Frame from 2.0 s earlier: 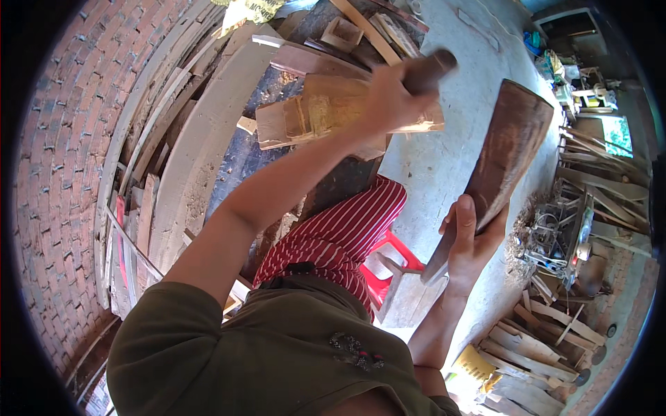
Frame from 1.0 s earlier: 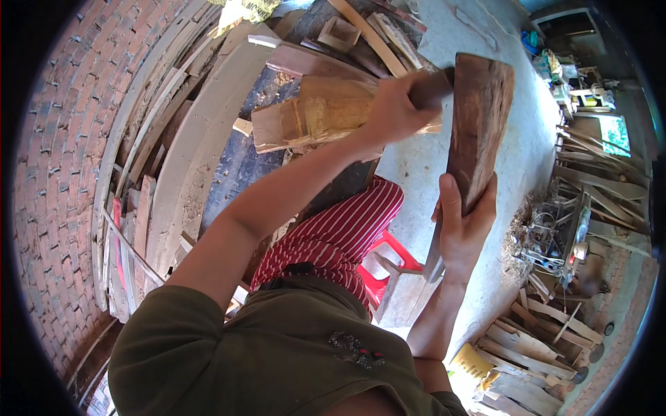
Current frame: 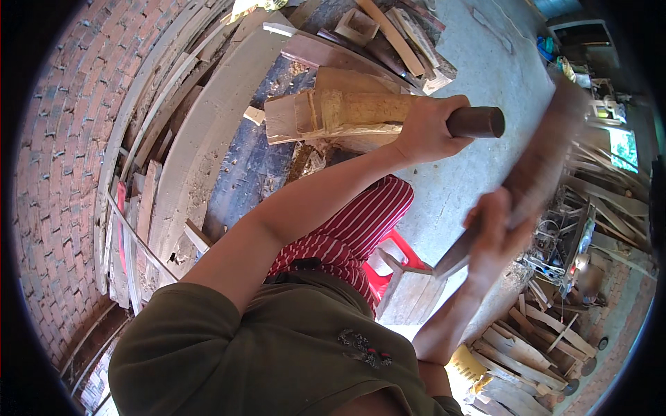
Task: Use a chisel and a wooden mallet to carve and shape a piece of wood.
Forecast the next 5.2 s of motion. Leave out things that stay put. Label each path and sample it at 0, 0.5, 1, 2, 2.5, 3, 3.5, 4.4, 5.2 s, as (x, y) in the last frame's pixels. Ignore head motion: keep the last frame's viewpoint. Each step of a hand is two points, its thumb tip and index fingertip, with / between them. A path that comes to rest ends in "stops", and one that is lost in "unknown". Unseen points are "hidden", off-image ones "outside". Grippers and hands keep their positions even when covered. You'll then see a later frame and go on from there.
chisel with dark wooden handle: (461, 122) (416, 44) (446, 116) (458, 101) (454, 116) (432, 59) (453, 122) (463, 124) (424, 62)
flat dark wooden mallet: (529, 182) (490, 188) (502, 151) (568, 220) (505, 163) (515, 177) (544, 167) (534, 166) (516, 174)
left hand: (469, 132)/(464, 117) (438, 61)/(427, 61) (462, 127)/(453, 114) (471, 110)/(463, 94) (466, 123)/(459, 107) (451, 75)/(438, 71) (462, 129)/(456, 112) (465, 129)/(461, 113) (451, 70)/(434, 70)
right hand: (499, 183)/(506, 180) (463, 201)/(472, 197) (475, 173)/(487, 165) (539, 206)/(545, 184) (482, 180)/(492, 175) (487, 193)/(497, 182) (516, 182)/(524, 166) (504, 179)/(512, 173) (491, 192)/(500, 182)

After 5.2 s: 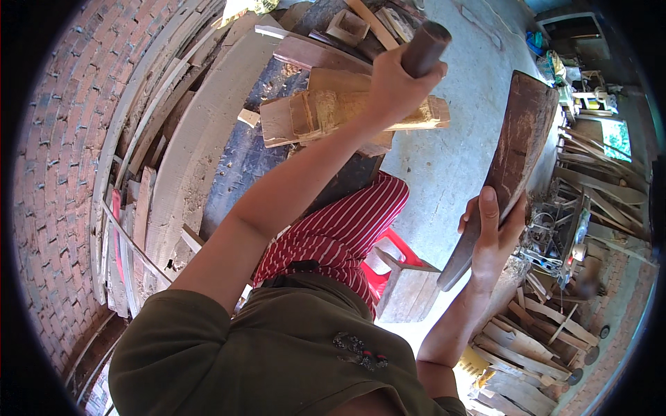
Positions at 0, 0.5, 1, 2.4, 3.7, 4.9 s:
chisel with dark wooden handle: (418, 58) (450, 116) (395, 31) (443, 130) (420, 135) (430, 131)
flat dark wooden mallet: (512, 166) (521, 149) (489, 173) (549, 189) (488, 153) (527, 161)
left hand: (445, 66)/(429, 67) (460, 127)/(450, 115) (427, 50)/(413, 56) (448, 141)/(445, 120) (433, 146)/(427, 129) (443, 146)/(436, 127)
right hand: (488, 184)/(496, 175) (494, 172)/(509, 157) (466, 191)/(474, 184) (512, 203)/(525, 178) (462, 184)/(478, 163) (482, 186)/(501, 164)

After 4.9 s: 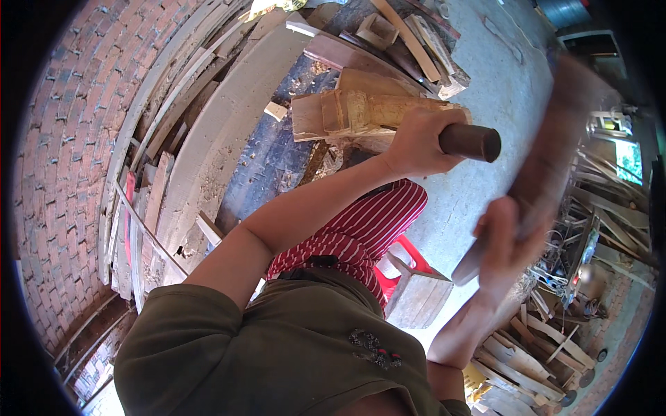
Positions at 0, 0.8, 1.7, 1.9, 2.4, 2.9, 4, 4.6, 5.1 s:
chisel with dark wooden handle: (455, 139) outside (323, 141) (335, 151) (390, 44) (439, 79) (471, 169) (457, 97) (473, 141)
flat dark wooden mallet: (543, 172) (490, 191) (446, 135) (457, 160) (483, 214) (482, 212) (546, 204) (512, 198) (523, 179)
yellowish carved wood piece: (379, 113) (379, 113) (388, 116) (397, 119) (408, 126) stops
left hand: (465, 154)/(461, 135) outside (342, 157)/(328, 134) (353, 164)/(337, 141) (428, 39)/(414, 51) (468, 95)/(452, 89) (478, 179)/(483, 160) (477, 109)/(469, 95) (487, 155)/(482, 138)
right hand: (502, 192)/(519, 174) (481, 187)/(478, 189) (443, 122)/(440, 123) (453, 152)/(450, 149) (481, 208)/(475, 205) (473, 212)/(470, 210) (528, 216)/(532, 201) (496, 212)/(495, 203) (503, 192)/(511, 187)

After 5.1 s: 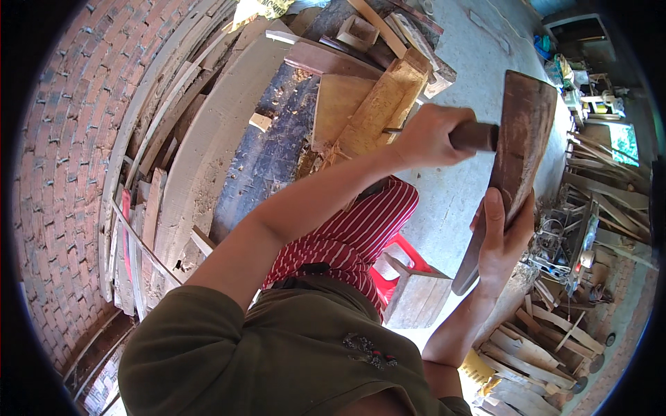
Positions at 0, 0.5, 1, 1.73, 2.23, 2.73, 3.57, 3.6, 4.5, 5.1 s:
chisel with dark wooden handle: (460, 135) (430, 68) (455, 115) (438, 96) (456, 153) (428, 71) (468, 161) (469, 161) (442, 83) (448, 181)
flat dark wooden mallet: (513, 172) (509, 188) (540, 153) (492, 192) (530, 191) (500, 200) (522, 199) (529, 204) (516, 212) (536, 228)
left hand: (475, 149)/(469, 132) (451, 80)/(440, 74) (468, 129)/(460, 111) (463, 115)/(447, 109) (468, 168)/(461, 151) (451, 89)/(434, 93) (480, 174)/(473, 158) (479, 173)/(472, 157) (463, 112)/(444, 108) (452, 198)/(450, 177)
right hand: (492, 187)/(501, 181) (493, 201)/(494, 191) (524, 161)/(527, 152) (479, 205)/(481, 200) (493, 209)/(504, 194) (481, 210)/(484, 202) (504, 223)/(517, 208) (502, 222)/(513, 210) (490, 230)/(498, 216) (507, 248)/(512, 224)

